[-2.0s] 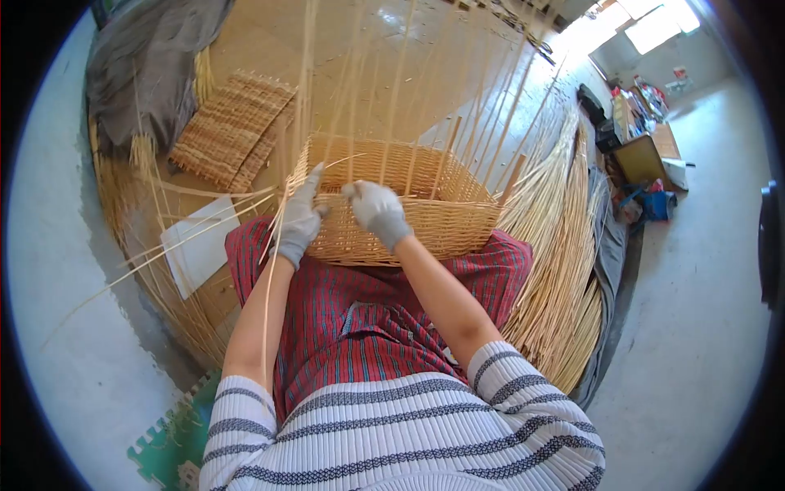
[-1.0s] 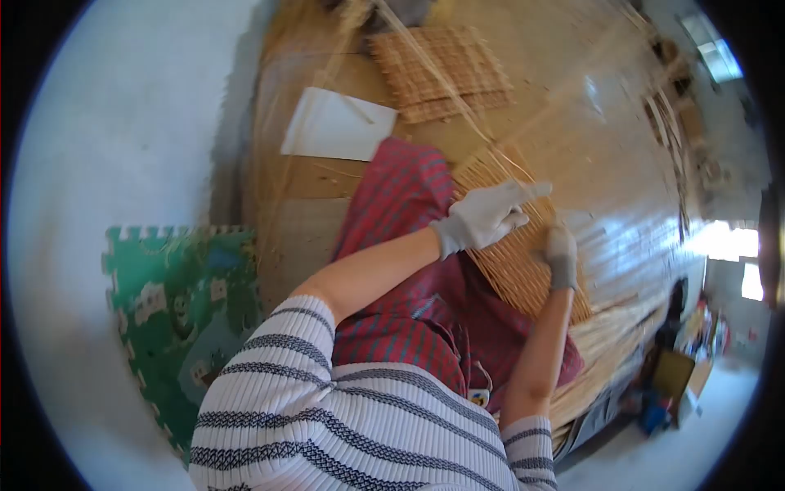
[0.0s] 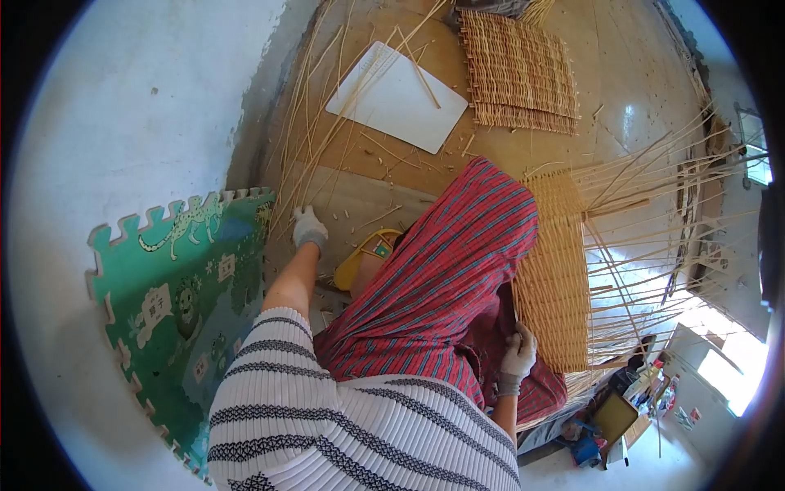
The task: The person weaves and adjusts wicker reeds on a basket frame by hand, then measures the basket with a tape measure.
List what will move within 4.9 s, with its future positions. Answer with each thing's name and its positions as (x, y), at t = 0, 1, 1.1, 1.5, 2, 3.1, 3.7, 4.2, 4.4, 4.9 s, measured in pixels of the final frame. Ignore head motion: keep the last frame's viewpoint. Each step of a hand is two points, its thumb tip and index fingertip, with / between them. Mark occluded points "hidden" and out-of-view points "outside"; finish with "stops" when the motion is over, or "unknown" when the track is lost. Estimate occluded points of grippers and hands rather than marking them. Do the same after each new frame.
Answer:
unfinished wicker basket: (549, 270) (555, 270) (558, 273) (576, 304) (575, 325) (570, 313) (578, 319) (577, 314) (569, 308) (568, 304)
long thin wicker reed: hidden (297, 104) (297, 110) (612, 231) (584, 412) (557, 358) (583, 359) (584, 368) (590, 363) (587, 378)
left hand: (318, 226)/(310, 210) (299, 153)/(293, 145) (313, 155)/(311, 151) (568, 343)/(565, 344) (500, 334)/(499, 330) (561, 348)/(593, 347) (561, 328)/(591, 321) (578, 354)/(597, 362) (563, 345)/(582, 342) (570, 349)/(582, 350)
right hand: (518, 335)/(519, 325) (525, 342)/(526, 332) (528, 340)/(530, 329) (543, 349)/(549, 335) (584, 388)/(582, 381) (575, 373)/(581, 371) (577, 348)/(586, 344) (574, 365)/(582, 360) (607, 350)/(633, 358) (581, 393)/(590, 390)

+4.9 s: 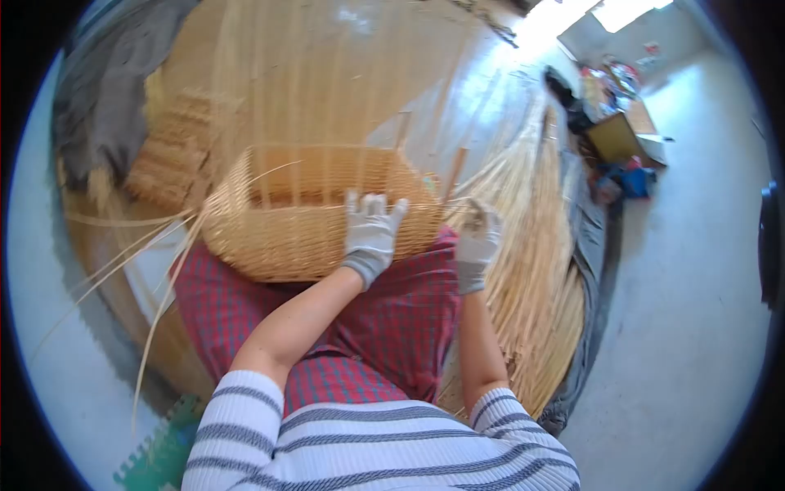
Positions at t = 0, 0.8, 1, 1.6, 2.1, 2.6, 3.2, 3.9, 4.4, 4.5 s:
unfinished wicker basket: (319, 214) (296, 213) (294, 209) (308, 207) (317, 213) (321, 212) (313, 209) (295, 208) (301, 206) (298, 202)
left hand: (391, 219)/(405, 199) (204, 233)/(195, 222) (216, 249)/(213, 233) (247, 208)/(238, 176) (277, 214)/(277, 192) (304, 197)/(295, 172) (357, 237)/(356, 195) (199, 231)/(197, 218) (222, 207)/(218, 200) (222, 204)/(215, 197)
right hand: (475, 215)/(475, 200) (196, 282)/(179, 269) (278, 205)/(274, 203) (324, 227)/(324, 205) (298, 165)/(306, 163) (341, 144)/(357, 107) (386, 201)/(391, 168) (177, 284)/(170, 267) (225, 141)/(213, 107) (272, 170)/(278, 146)

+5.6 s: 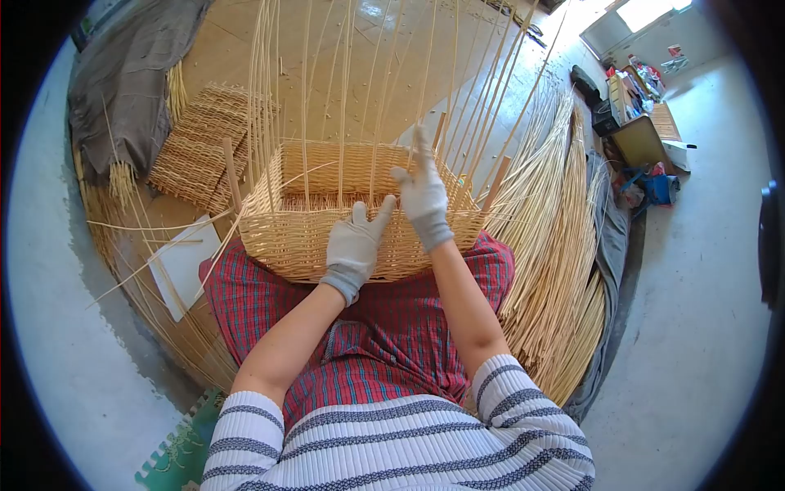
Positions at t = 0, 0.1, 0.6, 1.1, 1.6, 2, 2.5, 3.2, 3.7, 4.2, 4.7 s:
left hand: (372, 236)/(386, 200) (371, 237)/(384, 205) (252, 235)/(235, 212) (247, 235)/(236, 214) (272, 235)/(269, 228) (246, 234)/(239, 220) (255, 237)/(250, 222) (283, 208)/(288, 206) (283, 209)/(296, 200) (283, 220)/(302, 204) (281, 217)/(298, 191)
right hand: (409, 163)/(409, 149) (451, 197)/(450, 183) (250, 164)/(298, 156) (256, 162)/(283, 127) (357, 250)/(349, 240) (288, 204)/(287, 192) (298, 215)/(304, 210) (360, 232)/(353, 226) (348, 199)/(339, 192) (350, 200)/(348, 197) (374, 201)/(367, 195)

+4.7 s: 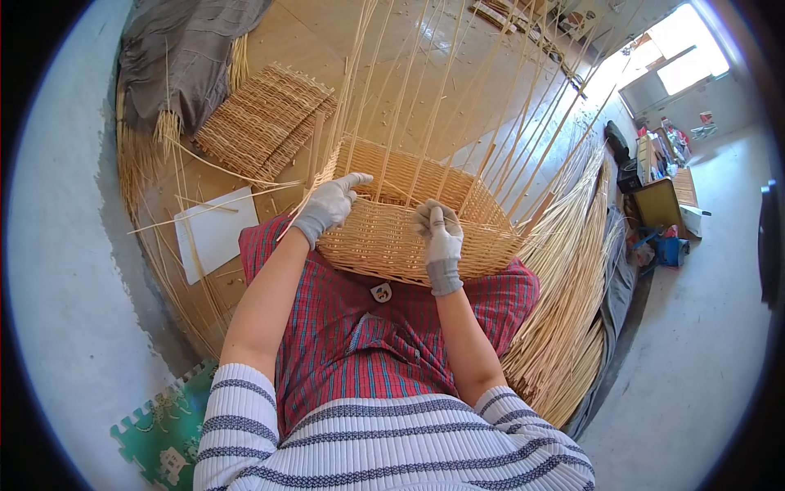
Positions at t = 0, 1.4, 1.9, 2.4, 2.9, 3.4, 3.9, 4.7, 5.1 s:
left hand: (346, 201)/(367, 182) (347, 210)/(367, 195) (357, 202)/(363, 189) (300, 200)/(297, 195) (287, 201)/(288, 193) (316, 187)/(317, 180) (307, 190)/(295, 190) (358, 218)/(349, 195) (312, 189)/(298, 177)
right hand: (436, 207)/(430, 201) (436, 231)/(426, 211) (363, 215)/(368, 197) (340, 235)/(339, 220) (265, 247)/(257, 230) (361, 167)/(362, 146) (414, 212)/(410, 209) (474, 233)/(473, 213) (307, 244)/(291, 217)

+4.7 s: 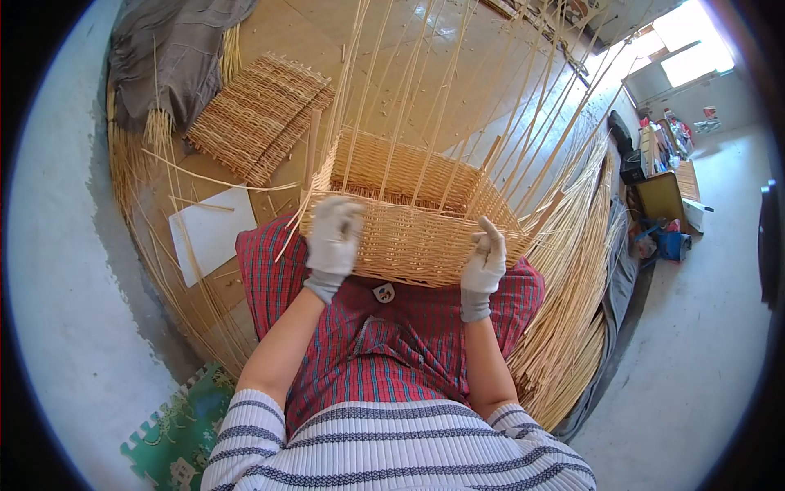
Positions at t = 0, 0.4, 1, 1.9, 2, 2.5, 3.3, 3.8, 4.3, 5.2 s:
left hand: (359, 222)/(350, 198) (310, 192)/(294, 179) (358, 230)/(350, 191) (301, 218)/(295, 202) (321, 225)/(321, 207) (352, 231)/(353, 186) (286, 201)/(287, 189) (313, 192)/(316, 179) (313, 193)/(301, 183) (324, 210)/(348, 180)
right hand: (482, 236)/(481, 216) (306, 255)/(287, 228) (371, 177)/(373, 167) (338, 177)/(341, 171) (390, 187)/(391, 181) (400, 142)/(417, 108) (265, 251)/(261, 238) (370, 170)/(366, 150) (428, 248)/(429, 212) (361, 227)/(358, 212)

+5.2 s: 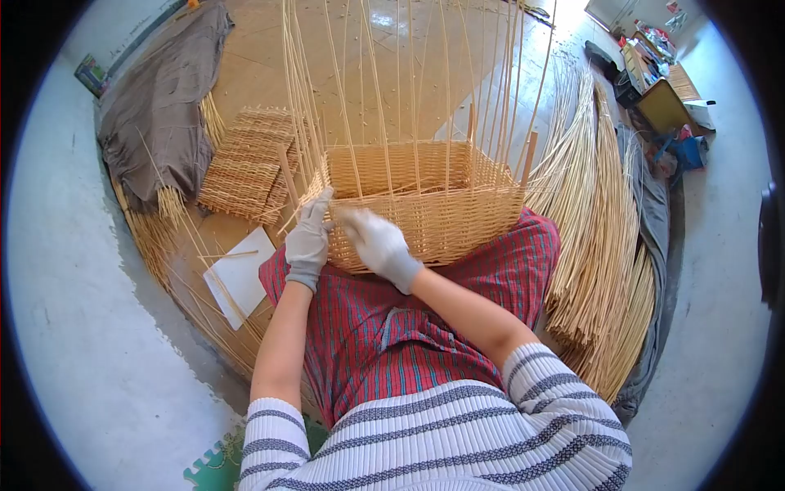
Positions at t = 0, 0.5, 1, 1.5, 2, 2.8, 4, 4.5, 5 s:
unfinished wicker basket: (415, 206) (412, 207) (406, 205) (406, 205) (406, 205) (428, 203) (465, 208) (448, 201) (449, 187)
small tape measure: hidden hidden (421, 280) (534, 165) (555, 145) hidden hidden hidden hidden
left hand: (319, 223)/(328, 190) (325, 220)/(344, 198) (405, 271)/(406, 273) (315, 172)/(316, 165) (274, 156)/(275, 142) (305, 179)/(277, 154) (451, 421)/(452, 411) (443, 430)/(430, 416) (421, 285)/(433, 267)
right hand: (349, 226)/(343, 215) (405, 296)/(395, 280) (415, 290)/(417, 270) (523, 168)/(536, 166) (547, 143)/(558, 144) (518, 300)/(517, 295) (662, 159)/(650, 172) (654, 159)/(645, 166) (607, 231)/(600, 217)

